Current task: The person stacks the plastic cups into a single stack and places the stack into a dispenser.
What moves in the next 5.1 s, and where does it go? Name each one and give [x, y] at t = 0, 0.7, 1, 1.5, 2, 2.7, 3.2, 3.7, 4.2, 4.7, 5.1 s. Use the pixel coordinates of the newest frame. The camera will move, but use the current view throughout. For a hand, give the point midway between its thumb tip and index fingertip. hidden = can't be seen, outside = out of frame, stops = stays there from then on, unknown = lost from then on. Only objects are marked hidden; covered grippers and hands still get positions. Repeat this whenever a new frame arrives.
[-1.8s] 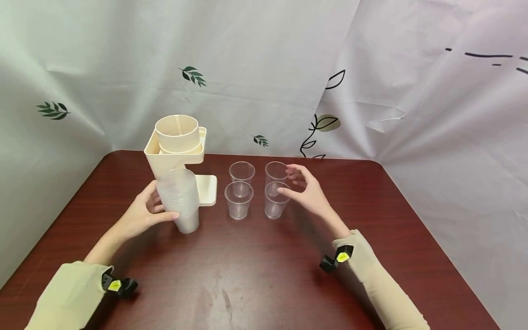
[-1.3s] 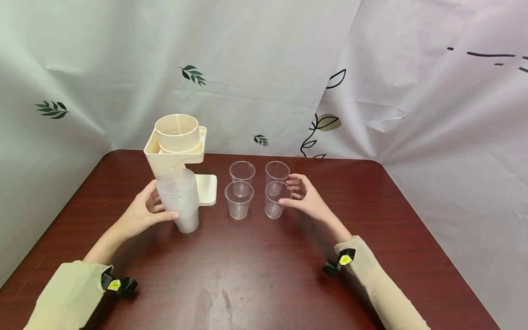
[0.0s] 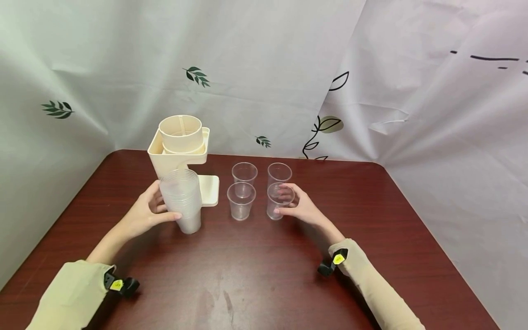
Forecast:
clear plastic cup: [279, 202] [280, 199] [280, 196] [281, 183] [270, 175] [246, 164] [225, 157] [203, 157] [195, 156] [186, 160] [181, 167]
right hand: [274, 200] [275, 194] [275, 191] [278, 179] [265, 169] [241, 154] [218, 147] [197, 143] [195, 138] [184, 144] [178, 153]

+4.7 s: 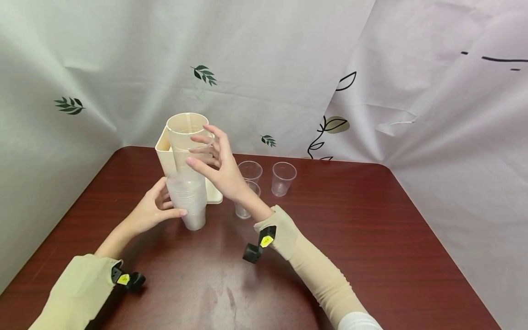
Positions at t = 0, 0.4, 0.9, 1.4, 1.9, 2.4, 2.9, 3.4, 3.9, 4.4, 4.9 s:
clear plastic cup: [192, 158] [188, 164] [185, 173] [184, 180] [185, 184] [186, 186] [186, 187] [186, 187] hidden hidden hidden
right hand: [191, 142] [185, 150] [184, 160] [183, 169] [183, 174] [185, 176] [186, 176] [188, 176] [199, 176] [223, 171] [246, 178]

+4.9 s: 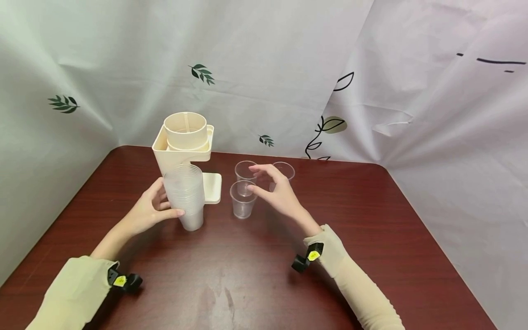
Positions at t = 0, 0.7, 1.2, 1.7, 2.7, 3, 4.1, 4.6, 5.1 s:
clear plastic cup: [283, 173] [283, 173] [283, 173] [283, 173] [282, 178] [282, 178] [281, 169] [278, 161] [268, 155]
right hand: [245, 178] [279, 177] [291, 174] [285, 176] [277, 175] [277, 175] [274, 164] [271, 156] [262, 149]

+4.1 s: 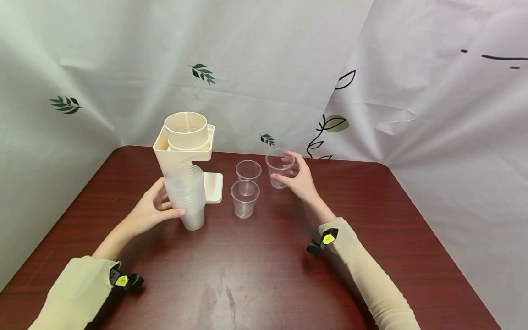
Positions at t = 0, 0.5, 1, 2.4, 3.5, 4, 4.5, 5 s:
clear plastic cup: [280, 169] [277, 161] [266, 155] [224, 151] [200, 157] [191, 164] [184, 173] [182, 179]
right hand: [275, 164] [272, 155] [262, 148] [217, 144] [198, 147] [194, 152] [184, 162] [181, 168]

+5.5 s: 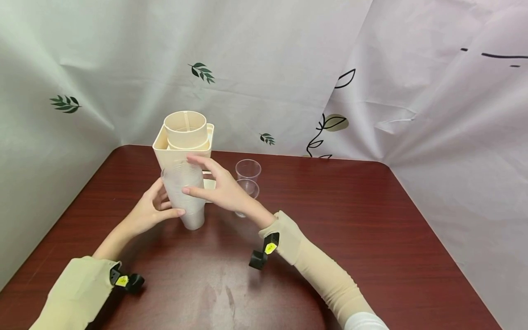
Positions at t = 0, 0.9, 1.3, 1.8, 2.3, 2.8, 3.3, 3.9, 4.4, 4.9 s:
right hand: [179, 172] [183, 173] [183, 173] [183, 173] [183, 173] [187, 174] [212, 173] [240, 178] [250, 188] [245, 194]

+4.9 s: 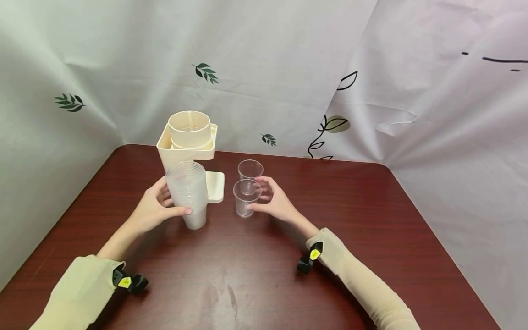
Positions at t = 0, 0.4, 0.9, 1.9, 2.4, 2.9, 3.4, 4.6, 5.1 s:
clear plastic cup: [246, 198] [245, 199] [243, 194] [242, 172] [235, 160] [223, 145] [198, 151] [186, 173] [187, 180]
right hand: [248, 194] [245, 194] [243, 188] [240, 160] [234, 146] [223, 132] [200, 135] [186, 161] [185, 169]

